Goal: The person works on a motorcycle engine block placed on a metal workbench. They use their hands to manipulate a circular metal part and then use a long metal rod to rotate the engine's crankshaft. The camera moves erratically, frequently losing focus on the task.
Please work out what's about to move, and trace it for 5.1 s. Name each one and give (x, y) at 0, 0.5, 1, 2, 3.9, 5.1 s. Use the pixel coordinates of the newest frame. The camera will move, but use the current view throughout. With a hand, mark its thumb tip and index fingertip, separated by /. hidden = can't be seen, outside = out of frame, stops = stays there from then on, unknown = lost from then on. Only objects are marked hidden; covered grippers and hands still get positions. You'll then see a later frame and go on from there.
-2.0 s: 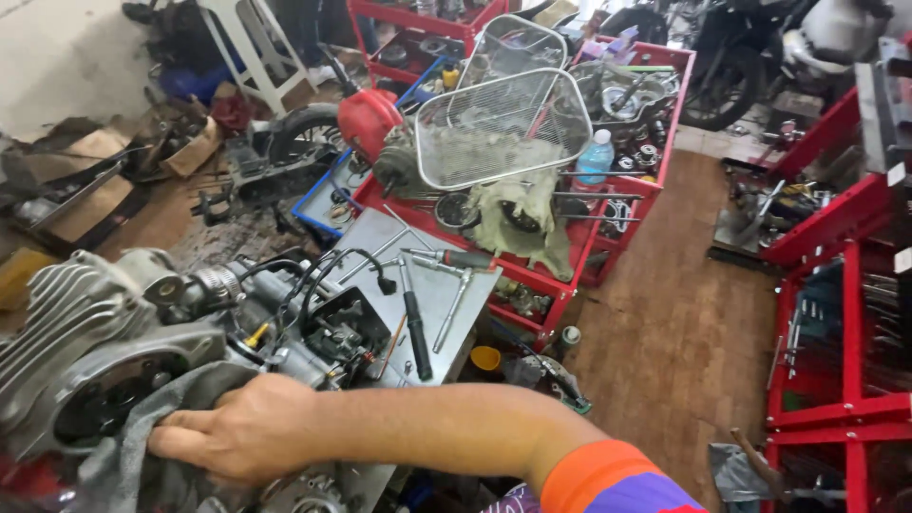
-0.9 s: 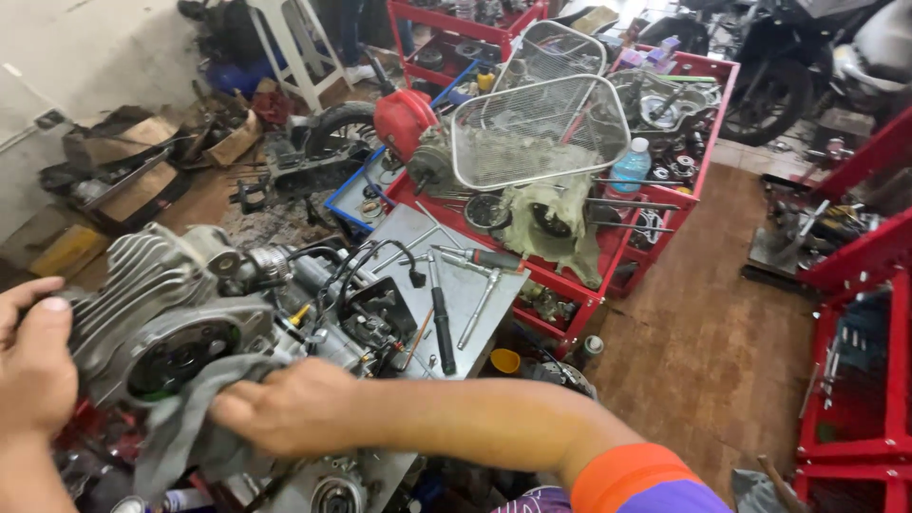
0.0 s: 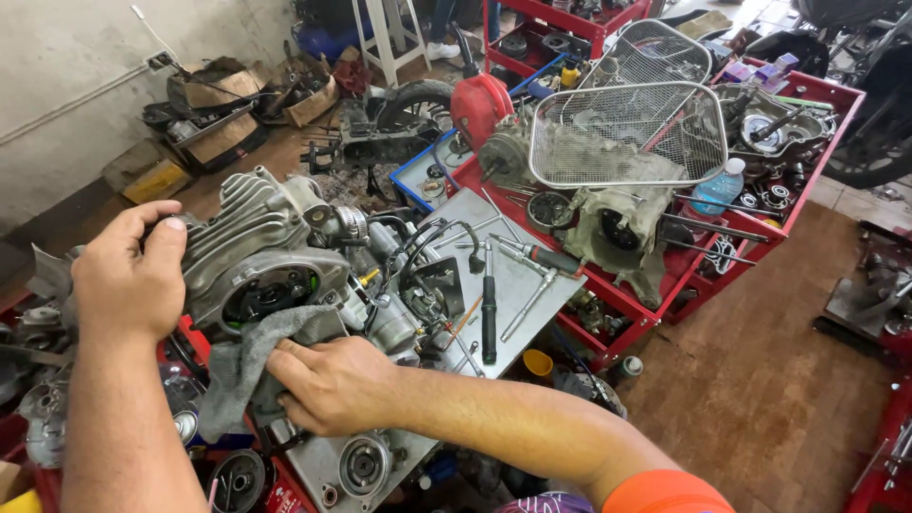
grey cloth rag: (254, 363) (298, 346) (455, 312) (499, 281) (456, 298) (456, 298)
right hand: (286, 394)/(280, 367) (334, 337)/(320, 327) (493, 286)/(477, 278) (525, 286)/(533, 265) (438, 257)/(429, 253) (443, 258)/(442, 262)

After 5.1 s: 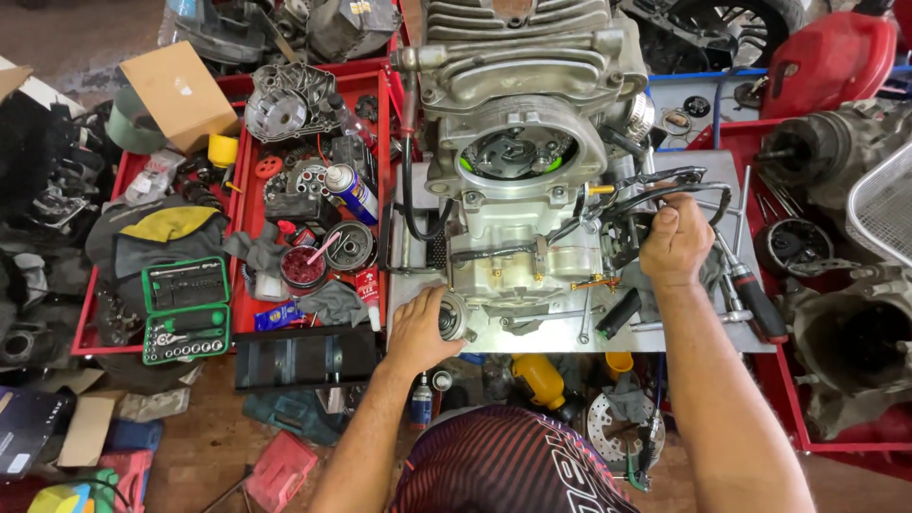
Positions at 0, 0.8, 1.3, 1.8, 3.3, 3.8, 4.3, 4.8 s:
round metal engine cover: (447, 316) (494, 365) (568, 339) (557, 274) (550, 179) (532, 173) (528, 165) (523, 163)
left hand: (463, 346)/(444, 287) (484, 410)/(484, 302) (443, 381)/(536, 243) (397, 315)/(495, 216) (469, 98)/(488, 14) (395, 2)/(486, 30) outside/(515, 4) outside/(519, 9)
right hand: (675, 212)/(662, 212) (472, 418)/(540, 418) (712, 402)/(654, 334) (683, 307)/(645, 218) (505, 207)/(571, 161) (468, 221)/(556, 155) (463, 208)/(556, 160) (457, 218)/(553, 151)

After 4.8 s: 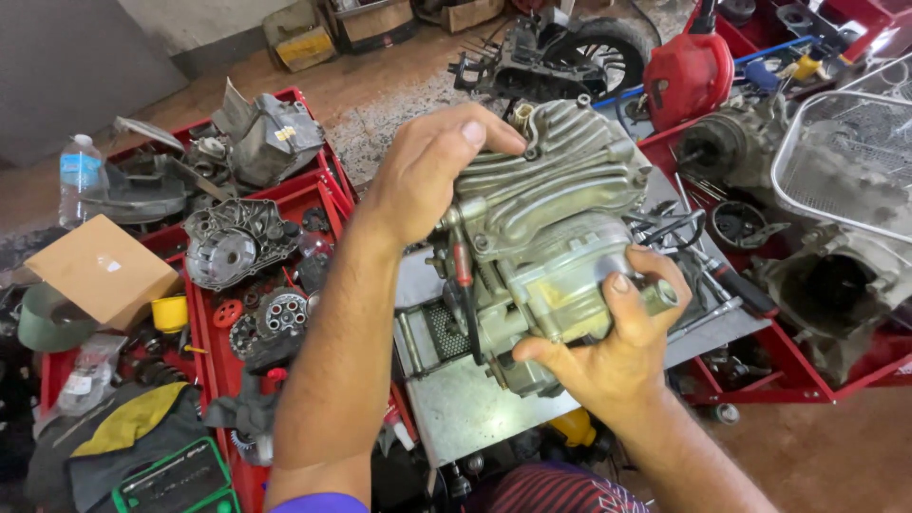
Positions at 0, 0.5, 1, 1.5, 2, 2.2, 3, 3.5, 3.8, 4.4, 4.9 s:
grey cloth rag: (687, 286) (687, 286) (687, 286) (687, 286) (687, 286) (687, 286) (679, 277) (790, 265) (691, 310) stops
round metal engine cover: (577, 285) (578, 265) (579, 281) (573, 298) stops
left hand: (478, 128)/(522, 149) (528, 97)/(506, 149) (463, 355)/(434, 244) (513, 349)/(484, 321) (488, 364)/(456, 328) (467, 355)/(437, 348) (487, 432)/(466, 428) (537, 408)/(515, 396) (520, 394)/(506, 398) (511, 393)/(503, 389) (495, 404)/(488, 398)
right hand: (523, 353)/(623, 278) (571, 317)/(568, 319) (521, 341)/(597, 275) (525, 345)/(587, 286) (602, 403)/(650, 362) (682, 330)/(698, 312) (672, 288)/(676, 264) (853, 230)/(832, 219) (723, 272)/(739, 243) (605, 388)/(604, 372) (549, 390)/(552, 367)

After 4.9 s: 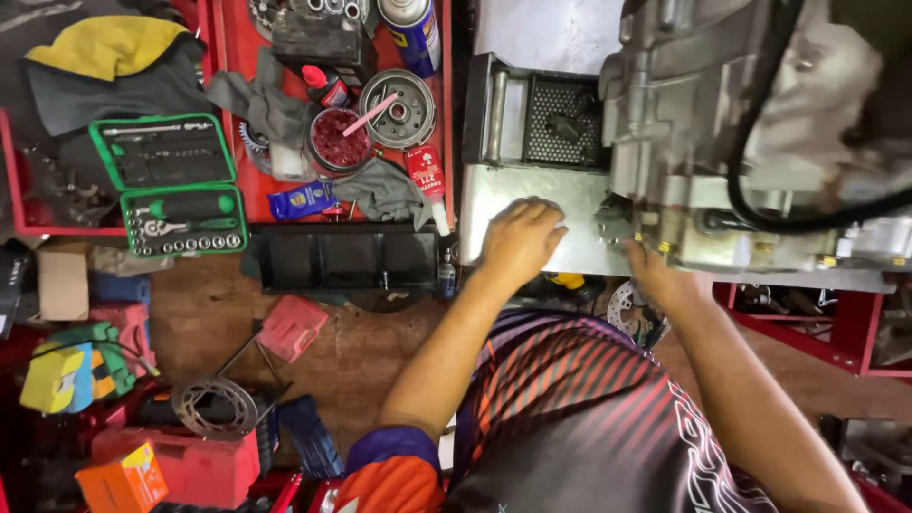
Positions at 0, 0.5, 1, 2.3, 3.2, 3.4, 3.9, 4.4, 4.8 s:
left hand: (566, 228)/(562, 219) (593, 241)/(591, 224) (602, 248)/(598, 236) (543, 101)/(540, 102) (562, 113)/(560, 115) (558, 124)/(555, 123) (555, 132)/(536, 110) (538, 230)/(537, 219) (445, 262)/(447, 251)
right hand: (638, 244)/(657, 221) (667, 257)/(681, 247) (626, 254)/(637, 254) (656, 289)/(669, 272) (650, 290)/(662, 276) (657, 288)/(665, 278) (687, 307)/(690, 297) (646, 310)/(649, 289) (712, 319)/(711, 316)

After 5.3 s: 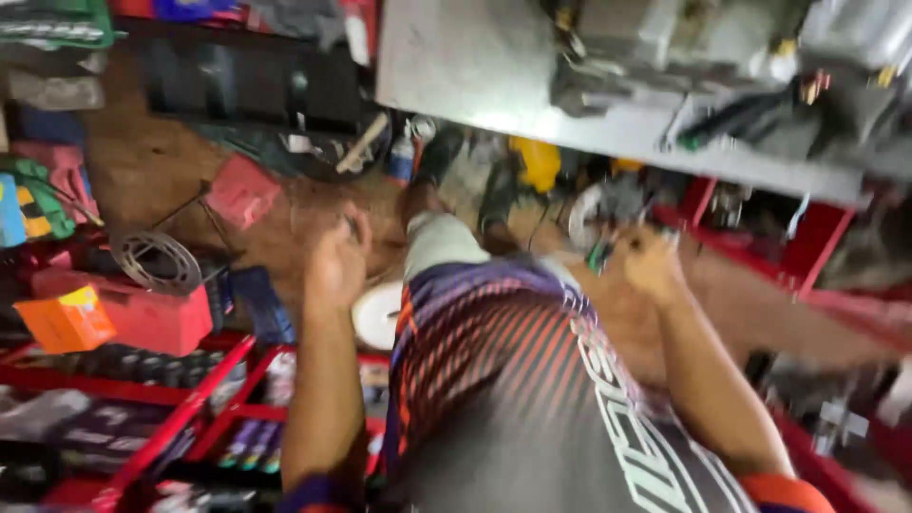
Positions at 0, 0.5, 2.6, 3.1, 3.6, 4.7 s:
left hand: (347, 217)/(350, 200) (298, 272)/(305, 259) unknown
right hand: (618, 233)/(621, 222) (556, 227)/(560, 214) (593, 333)/(592, 340) (553, 394)/(552, 406) (539, 403)/(546, 403) (635, 243)/(647, 242)

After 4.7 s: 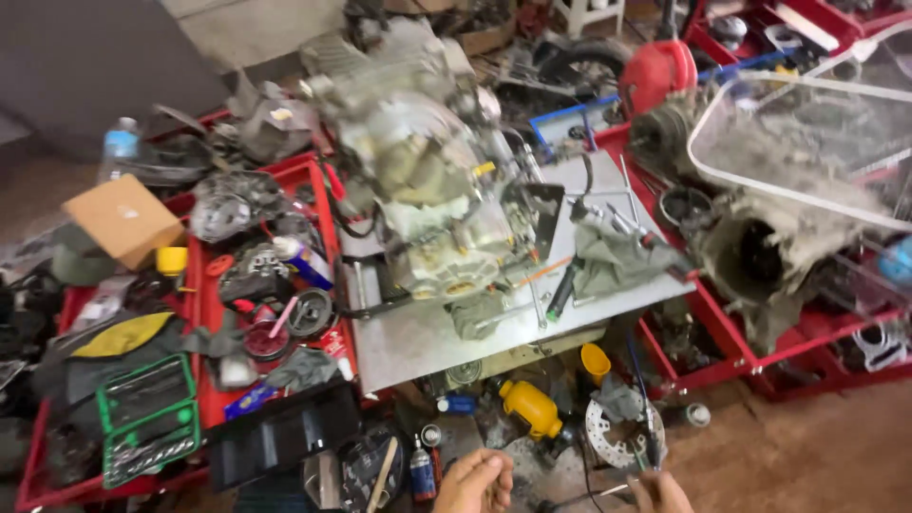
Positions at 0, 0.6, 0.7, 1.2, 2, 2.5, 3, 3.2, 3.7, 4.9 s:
metal bolt: hidden hidden hidden hidden hidden (397, 323) (415, 241) (393, 225) (403, 206) (391, 213)
left hand: (499, 461)/(510, 474) (437, 412)/(448, 417) (434, 398)/(445, 402) (447, 371)/(453, 381) (444, 361)/(464, 359) (403, 340)/(417, 287) (384, 309)/(392, 305) (373, 309)/(393, 291) (371, 320)/(371, 314) (402, 255)/(389, 271)
right hand: (625, 470)/(636, 465) (536, 249)/(543, 256) (535, 240)/(542, 249) (522, 242)/(527, 253) (523, 237)/(535, 245) (401, 339)/(401, 324) (431, 262)/(437, 254) (409, 236)/(402, 237) (423, 216)/(426, 229) (422, 206)/(435, 211)

